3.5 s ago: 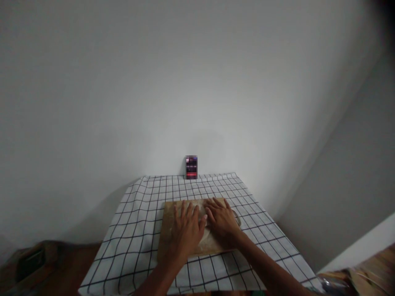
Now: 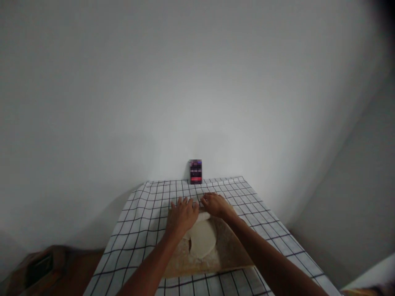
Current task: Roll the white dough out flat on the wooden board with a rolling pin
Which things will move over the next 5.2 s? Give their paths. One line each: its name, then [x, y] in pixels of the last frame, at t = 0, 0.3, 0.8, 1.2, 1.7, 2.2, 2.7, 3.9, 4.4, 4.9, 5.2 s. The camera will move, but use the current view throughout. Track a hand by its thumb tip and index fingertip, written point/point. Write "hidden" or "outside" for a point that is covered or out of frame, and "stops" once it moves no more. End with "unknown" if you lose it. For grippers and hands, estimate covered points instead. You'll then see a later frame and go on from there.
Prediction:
floured wooden rolling pin: [201, 216] [205, 222] [210, 241] [208, 249] [207, 251] [204, 231] [204, 226] [203, 223] [208, 233] [205, 222] [211, 236]
white dough: [201, 235] [201, 235] [201, 235] [205, 233] [208, 227] [207, 221] [206, 228] stops
left hand: [196, 206]/[194, 202] [203, 216]/[199, 211] [207, 239]/[206, 224] [208, 225]/[207, 211] [214, 211]/[206, 213] [203, 200]/[202, 202] [200, 208]/[196, 200] [199, 205]/[194, 201] [209, 237]/[208, 220] [200, 208]/[194, 202] [209, 233]/[205, 217]
right hand: [202, 198]/[204, 203] [210, 208]/[212, 210] [221, 223]/[226, 236] [226, 228]/[228, 242] [226, 228]/[228, 243] [222, 218]/[227, 233] [214, 209]/[215, 210] [210, 206]/[209, 204] [216, 220]/[211, 215] [207, 201]/[208, 203] [219, 225]/[214, 220]

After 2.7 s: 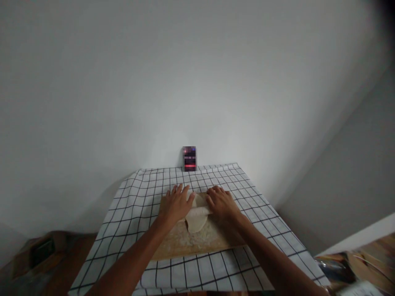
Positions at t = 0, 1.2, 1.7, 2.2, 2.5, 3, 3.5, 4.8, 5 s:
floured wooden rolling pin: [196, 212] [196, 209] [200, 219] [197, 208] [203, 221] [199, 210] [199, 207] [199, 235] [195, 237]
left hand: [193, 195]/[189, 188] [191, 192]/[186, 189] [200, 222]/[200, 206] [193, 195]/[187, 189] [201, 218]/[197, 204] [196, 201]/[192, 194] [194, 196]/[188, 188] [208, 217]/[202, 198] [202, 217]/[200, 200]
right hand: [207, 196]/[207, 196] [202, 193]/[202, 191] [208, 206]/[204, 201] [200, 188]/[201, 190] [211, 211]/[206, 206] [205, 195]/[204, 195] [201, 190]/[201, 190] [210, 238]/[213, 228] [210, 240]/[213, 229]

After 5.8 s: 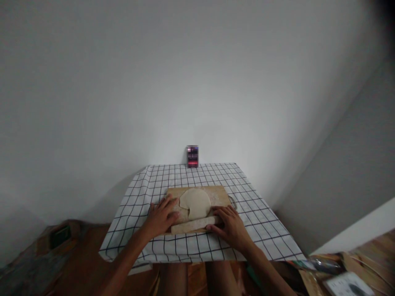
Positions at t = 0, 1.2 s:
floured wooden rolling pin: [196, 224] [202, 199]
left hand: [176, 212]/[177, 201] [196, 188]/[194, 182]
right hand: [208, 227]/[211, 219] [211, 186]/[209, 187]

